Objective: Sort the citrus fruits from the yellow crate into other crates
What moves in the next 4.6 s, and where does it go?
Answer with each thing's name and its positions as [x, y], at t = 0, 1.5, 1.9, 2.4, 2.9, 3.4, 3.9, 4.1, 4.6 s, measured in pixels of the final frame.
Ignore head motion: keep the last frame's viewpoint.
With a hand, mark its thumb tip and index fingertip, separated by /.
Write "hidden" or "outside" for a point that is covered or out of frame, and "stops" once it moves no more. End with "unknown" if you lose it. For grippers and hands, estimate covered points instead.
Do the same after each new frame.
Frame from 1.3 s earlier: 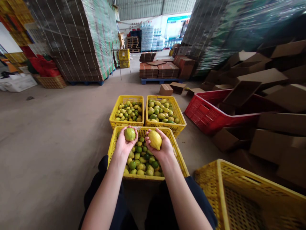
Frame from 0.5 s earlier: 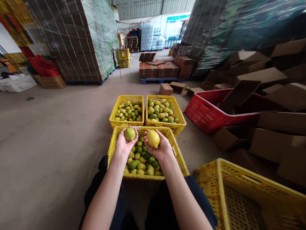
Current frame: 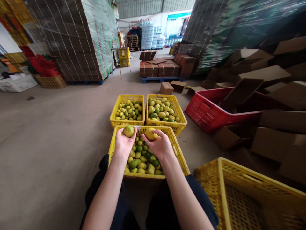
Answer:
green-yellow lemon: [128, 131] [132, 127] [130, 125] [136, 126] [140, 128] [135, 125] [128, 134] [130, 134] [133, 135]
large yellow lemon: [151, 134] [151, 131] [151, 131] [155, 128] [153, 130] [156, 129] [153, 134] stops
left hand: [125, 128]/[127, 124] [128, 123]/[131, 121] [124, 122]/[133, 120] [144, 131]/[134, 121] [147, 136]/[140, 121] [131, 125]/[132, 117] [125, 125]/[132, 126] [127, 128]/[128, 123] [128, 128]/[129, 124]
right hand: [152, 131]/[154, 129] [149, 136]/[153, 127] [149, 137]/[151, 130] [149, 138]/[158, 121] [150, 137]/[154, 123] [155, 130]/[160, 119] [158, 129]/[151, 120] [161, 129]/[155, 122] [161, 130]/[157, 124]

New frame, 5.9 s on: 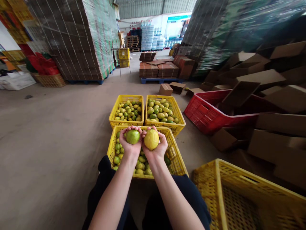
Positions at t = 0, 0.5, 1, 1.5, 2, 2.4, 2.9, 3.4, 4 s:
green-yellow lemon: [132, 137] [133, 132] [133, 128] [133, 131] [130, 136] [131, 132] [129, 131] [131, 134] [132, 137]
large yellow lemon: [152, 139] [151, 135] [148, 133] [151, 132] [152, 135] [148, 131] [151, 130] [151, 134] [154, 140]
left hand: [128, 128]/[129, 130] [127, 127]/[130, 125] [125, 125]/[132, 124] [127, 126]/[130, 124] [127, 127]/[128, 129] [124, 126]/[126, 126] [125, 125]/[126, 124] [129, 128]/[128, 124] [130, 128]/[128, 127]
right hand: [157, 132]/[154, 125] [155, 131]/[152, 127] [153, 128]/[149, 125] [157, 126]/[150, 123] [154, 129]/[152, 127] [153, 126]/[147, 124] [154, 127]/[148, 123] [153, 128]/[149, 125] [153, 131]/[150, 132]

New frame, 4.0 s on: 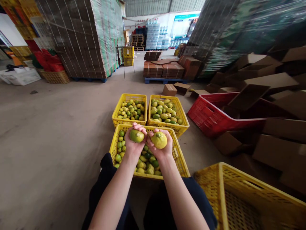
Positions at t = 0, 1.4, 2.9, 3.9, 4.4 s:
green-yellow lemon: [137, 136] [137, 127] [135, 127] [133, 130] [135, 131]
large yellow lemon: [159, 140] [155, 131] [155, 132] [156, 134] [152, 138]
left hand: [135, 126]/[134, 126] [135, 123]/[136, 121] [129, 121]/[138, 121] [129, 122]/[138, 124] [132, 121]/[142, 126]
right hand: [159, 130]/[156, 131] [160, 125]/[155, 123] [160, 127]/[155, 123] [161, 137]/[157, 127] [150, 145]/[150, 132]

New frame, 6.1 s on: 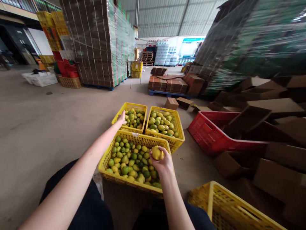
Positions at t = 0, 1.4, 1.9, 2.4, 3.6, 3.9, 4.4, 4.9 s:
large yellow lemon: [157, 153] [165, 127] hidden hidden hidden hidden hidden hidden
small dark green citrus: hidden hidden hidden hidden [162, 143] [155, 143] [146, 145] [148, 140]
left hand: [127, 115]/[127, 118] [110, 155]/[110, 154] [114, 156]/[113, 154] [118, 154]/[117, 154] [122, 161]/[120, 159] [119, 154]/[118, 154] [120, 158]/[121, 152] unknown
right hand: [158, 146]/[159, 147] [164, 127]/[164, 129] [148, 148]/[148, 148] [139, 158]/[138, 153] [162, 136]/[159, 136] [153, 137]/[154, 135] [145, 139]/[146, 137] [151, 136]/[149, 135]

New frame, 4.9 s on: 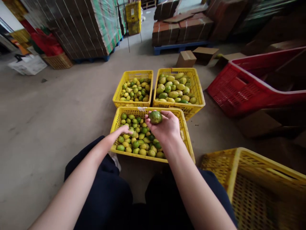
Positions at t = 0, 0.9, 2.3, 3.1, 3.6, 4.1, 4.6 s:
small dark green citrus: [155, 117] [159, 107] [146, 114] [149, 111] [134, 110] [121, 110] [131, 117]
large green citrus: hidden [143, 109] [131, 112] [128, 117] [128, 119] [150, 111] [144, 116]
right hand: [160, 112]/[157, 110] [153, 114]/[161, 98] [147, 101]/[142, 114] [148, 103]/[150, 101] [117, 123]/[122, 106] [145, 102]/[148, 102] [149, 105]/[143, 108]

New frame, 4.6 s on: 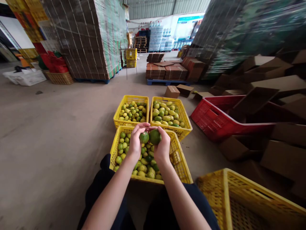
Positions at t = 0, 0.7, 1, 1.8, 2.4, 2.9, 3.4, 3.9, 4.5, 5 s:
small dark green citrus: [144, 137] [137, 139] [139, 138] [140, 137] [141, 135] [138, 138] [139, 137] [139, 130] [137, 131] [139, 129]
large green citrus: [154, 136] [149, 141] [151, 139] [151, 136] [151, 135] [150, 139] [152, 137] [154, 133] [154, 134] [158, 136]
left hand: [144, 128]/[148, 124] [132, 124]/[138, 123] [135, 126]/[143, 125] [135, 126]/[141, 123] [138, 128]/[143, 125] [135, 127]/[141, 125] [137, 130]/[142, 126] [135, 127]/[138, 125] [134, 125]/[137, 124] [136, 124]/[138, 125]
right hand: [158, 127]/[153, 130] [152, 130]/[144, 135] [156, 130]/[147, 133] unknown

